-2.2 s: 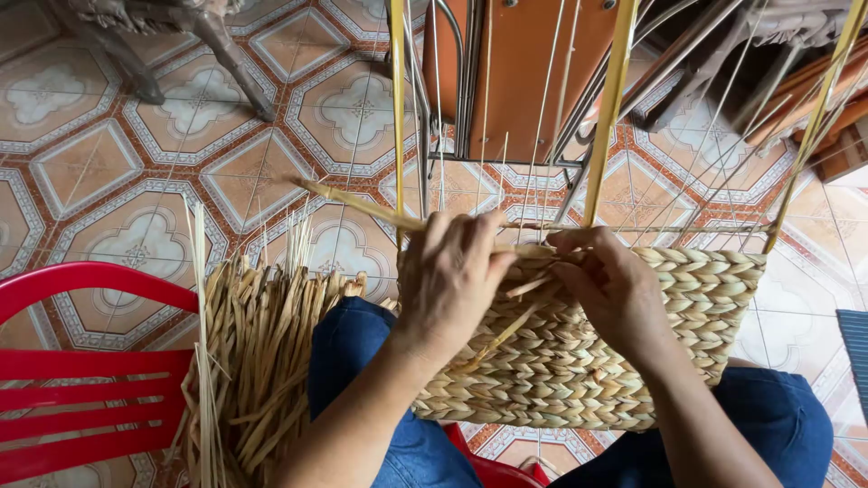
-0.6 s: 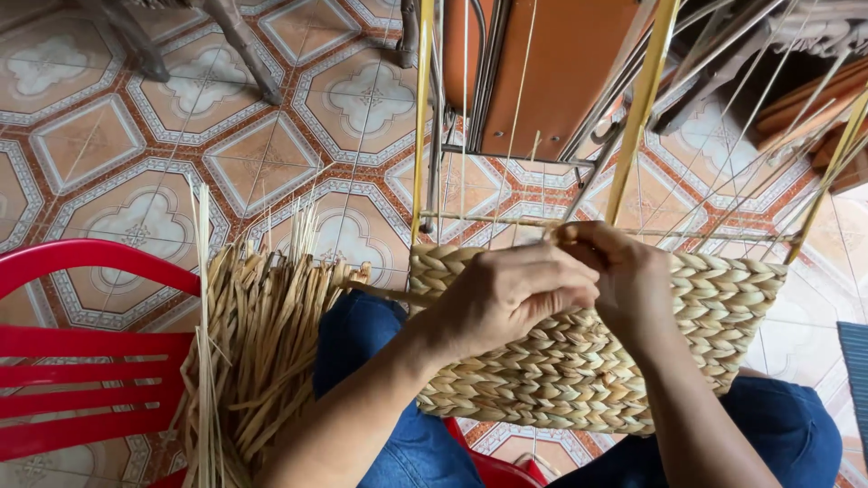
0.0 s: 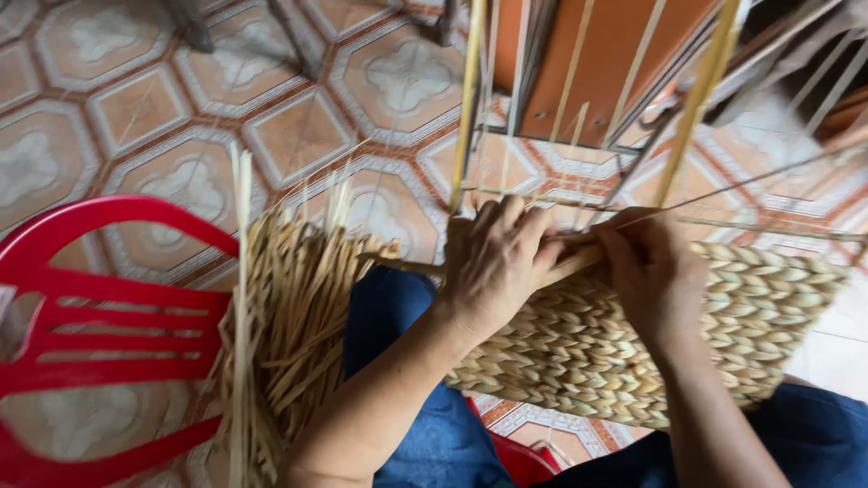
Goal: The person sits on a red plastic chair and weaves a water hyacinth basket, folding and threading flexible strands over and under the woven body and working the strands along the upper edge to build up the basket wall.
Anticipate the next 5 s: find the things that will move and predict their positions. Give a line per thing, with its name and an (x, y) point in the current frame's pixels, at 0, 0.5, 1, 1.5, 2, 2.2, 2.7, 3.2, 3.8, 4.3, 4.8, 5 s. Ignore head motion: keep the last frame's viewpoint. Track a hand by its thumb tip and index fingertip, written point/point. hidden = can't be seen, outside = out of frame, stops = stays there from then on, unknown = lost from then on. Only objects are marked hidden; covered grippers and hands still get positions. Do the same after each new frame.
woven water hyacinth basket panel: (624, 332) (591, 325) (592, 329) (597, 332) (630, 337) (630, 337) (629, 334) (622, 332) stops
dried water hyacinth strand: (427, 270) (459, 278) (459, 278) (459, 278) (459, 278) (459, 278) (459, 278) (422, 277) (415, 268) (459, 150) (495, 228) (521, 280)
dried water hyacinth strand: hidden hidden hidden (298, 224) (308, 206) (430, 233) (433, 223) (434, 239) (421, 241) (431, 249) (539, 150) (532, 239)
left hand: (553, 245)/(540, 232) (313, 239)/(314, 235) (324, 236)/(326, 240) (309, 222)/(312, 220) (291, 129)/(309, 134) (570, 211)/(574, 189) (582, 249)/(607, 222) (588, 248)/(583, 233) (553, 251)/(562, 233) (583, 240)/(567, 223) (591, 246)/(602, 235) (522, 236)/(509, 224)

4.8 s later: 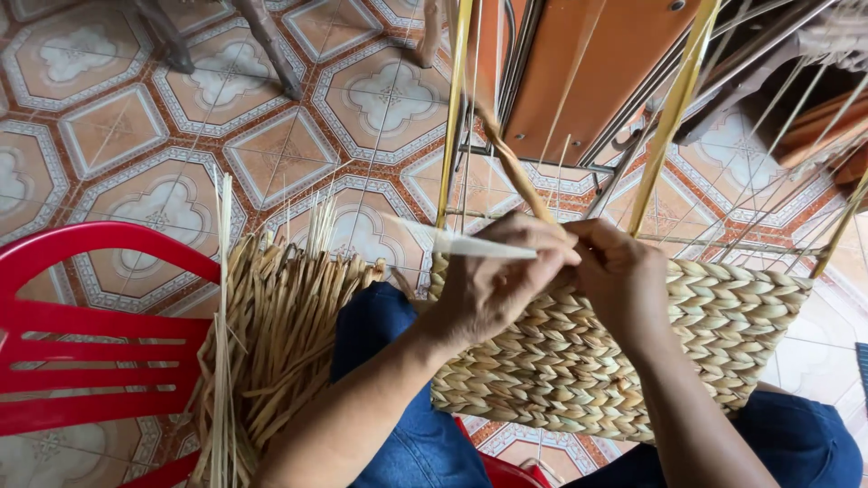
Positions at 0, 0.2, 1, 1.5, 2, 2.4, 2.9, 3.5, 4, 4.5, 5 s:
dried water hyacinth strand: (475, 245) (503, 296) (387, 226) (418, 227) (404, 306) (369, 296) (341, 269) hidden hidden (462, 284) hidden
dried water hyacinth strand: (515, 169) (511, 256) (518, 253) (450, 199) (453, 262) (488, 266) (487, 251) (486, 235) (610, 193) (449, 246) (389, 232)
left hand: (566, 263)/(575, 253) (501, 253)/(488, 242) (516, 250)/(511, 235) (528, 229)/(538, 187) (548, 316)/(554, 298) (474, 246)/(460, 238) (472, 261)/(474, 252) (468, 217)/(466, 214) (517, 239)/(518, 231) (449, 244)/(437, 244) (467, 257)/(458, 233)
right hand: (573, 246)/(566, 235) (558, 256)/(550, 243) (535, 261)/(536, 243) (558, 241)/(559, 229) (542, 247)/(539, 237) (538, 232)/(543, 226) (513, 265)/(514, 230) (517, 246)/(521, 235) (539, 232)/(540, 223) (517, 237)/(516, 232) (521, 245)/(514, 223)

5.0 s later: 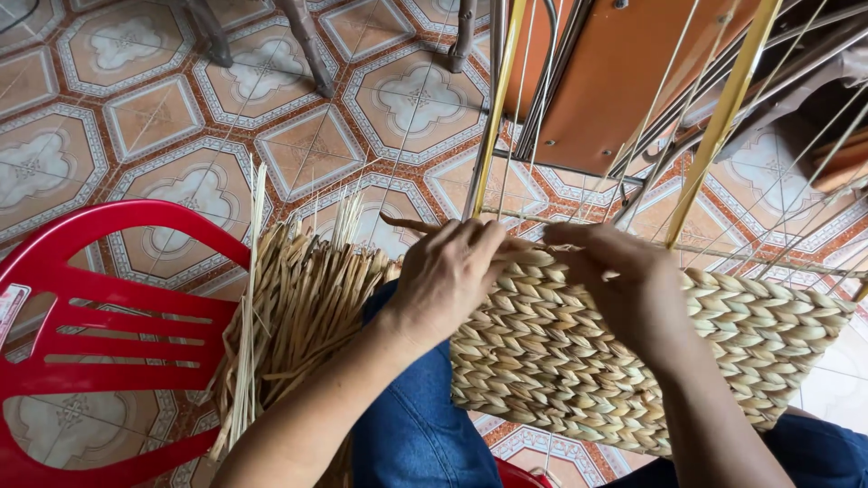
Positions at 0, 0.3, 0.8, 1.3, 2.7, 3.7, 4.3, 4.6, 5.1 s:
dried water hyacinth strand: (427, 228) (307, 240) (445, 185) (351, 102) (509, 244) (424, 223) (420, 230) (420, 232) (450, 252)
left hand: (501, 258)/(495, 234) (525, 270)/(511, 248) (493, 218)/(493, 177) (522, 213)/(526, 209) (472, 253)/(489, 231) (483, 242)/(469, 223) (488, 249)/(475, 244) (493, 264)/(473, 242) (463, 265)/(440, 247)
right hand: (561, 250)/(555, 228) (531, 244)/(536, 226) (538, 237)/(543, 225) (548, 236)/(549, 222) (535, 247)/(529, 229) (503, 245)/(496, 227) (512, 228)/(510, 216) (512, 229)/(510, 216) (482, 257)/(482, 232)

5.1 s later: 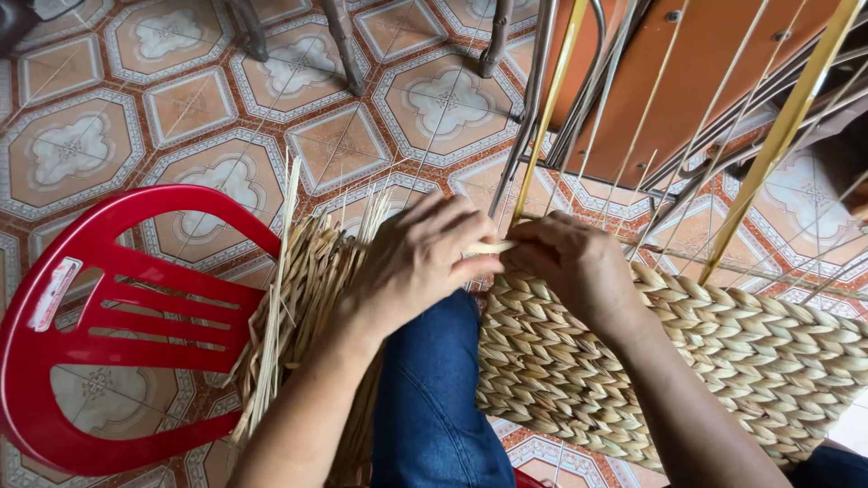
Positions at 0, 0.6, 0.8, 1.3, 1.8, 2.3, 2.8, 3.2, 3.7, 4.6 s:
dried water hyacinth strand: hidden hidden hidden (475, 264) (475, 291) (511, 287) (511, 287) (510, 301) (505, 269) (544, 236)
dried water hyacinth strand: (486, 248) (513, 197) (486, 179) (443, 216) (425, 298) (522, 221) (434, 212) (433, 191) (459, 198) (487, 220)
left hand: (499, 262)/(478, 243) (499, 228)/(506, 229) (505, 223)/(523, 217) (492, 217)/(510, 217) (493, 219)/(506, 220) (468, 206)/(476, 209) (377, 191)/(391, 194) (482, 266)/(481, 237) (522, 268)/(514, 249) (506, 234)/(527, 230)
right hand: (516, 255)/(517, 230) (541, 262)/(529, 220) (541, 271)/(530, 221) (608, 276)/(601, 253) (640, 288)/(627, 275) (634, 289)/(621, 280) (579, 263)/(564, 251) (492, 210)/(505, 208) (489, 214)/(511, 213) (553, 216)/(551, 213)

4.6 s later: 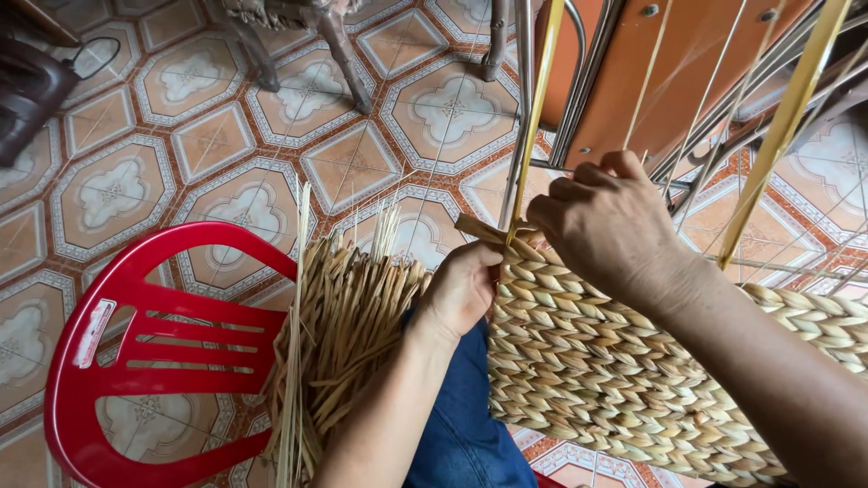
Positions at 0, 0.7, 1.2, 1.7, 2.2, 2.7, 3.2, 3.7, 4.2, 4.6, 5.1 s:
woven water hyacinth basket panel: (681, 373) (691, 376) (682, 372) (673, 370) (680, 372) (710, 393) (707, 408) (677, 388) (674, 384) (680, 391) (682, 394)
dried water hyacinth strand: (522, 247) hidden hidden hidden (514, 257) (519, 283) (524, 311) (514, 299) (511, 296) (516, 296) (574, 240)
dried water hyacinth strand: (477, 229) (467, 228) (453, 222) (452, 228) (435, 218) (475, 354) (700, 302) (691, 249) (592, 316) (570, 297) (621, 327)
left hand: (497, 242)/(518, 236) (499, 224)/(517, 241) (493, 229)/(500, 254) (491, 225)/(502, 251) (492, 242)/(497, 218) (524, 255)/(517, 241) (519, 246)/(518, 238) (529, 237)/(529, 232) (526, 222)/(533, 229) (527, 217)/(523, 218) (544, 249)/(547, 239)
right hand: (537, 222)/(536, 218) (521, 241)/(512, 213) (514, 248)/(494, 228) (513, 258)/(504, 231) (520, 303)/(529, 284) (519, 282)/(531, 235) (559, 247)/(549, 210) (557, 293)/(556, 263) (639, 380)/(627, 323) (581, 328)/(560, 283) (592, 264)/(579, 246)

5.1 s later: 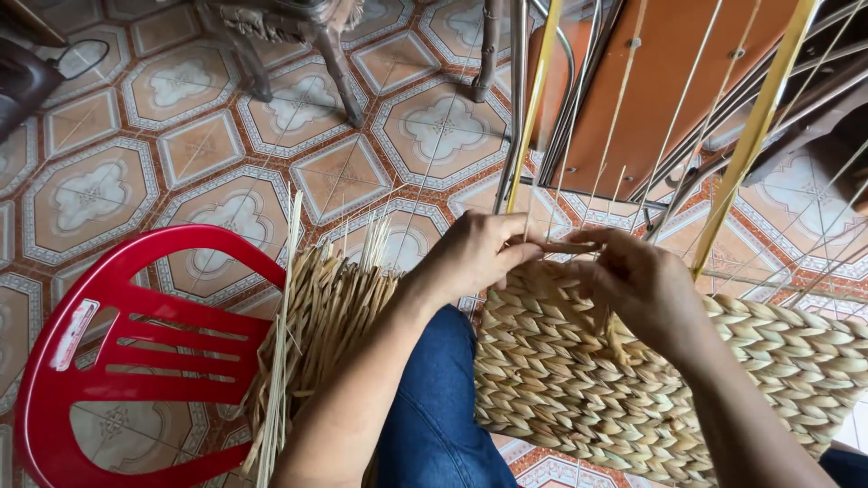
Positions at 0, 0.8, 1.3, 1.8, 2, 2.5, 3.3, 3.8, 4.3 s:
woven water hyacinth basket panel: (662, 382) (670, 376) (660, 377) (654, 376) (657, 375) (659, 372) (637, 370) stops
dried water hyacinth strand: (567, 247) (565, 246) (544, 255) hidden hidden hidden hidden hidden hidden
dried water hyacinth strand: (608, 325) (538, 350) (564, 340) (572, 346) (549, 360) (569, 352) (562, 357) stops
left hand: (537, 256)/(540, 248) (543, 251)/(551, 244) (496, 228)/(507, 234) (514, 247)/(528, 247) (518, 248)/(527, 249) (522, 250)/(530, 249) (303, 273)/(299, 263) (352, 293)/(342, 290) (350, 249)/(353, 243)
right hand: (581, 272)/(570, 255) (574, 271)/(581, 248) (577, 271)/(589, 265) (627, 329)/(615, 304) (584, 415)/(575, 381) (602, 288)/(610, 262) (622, 360)/(610, 342) (594, 426)/(584, 405) (613, 398)/(604, 381)

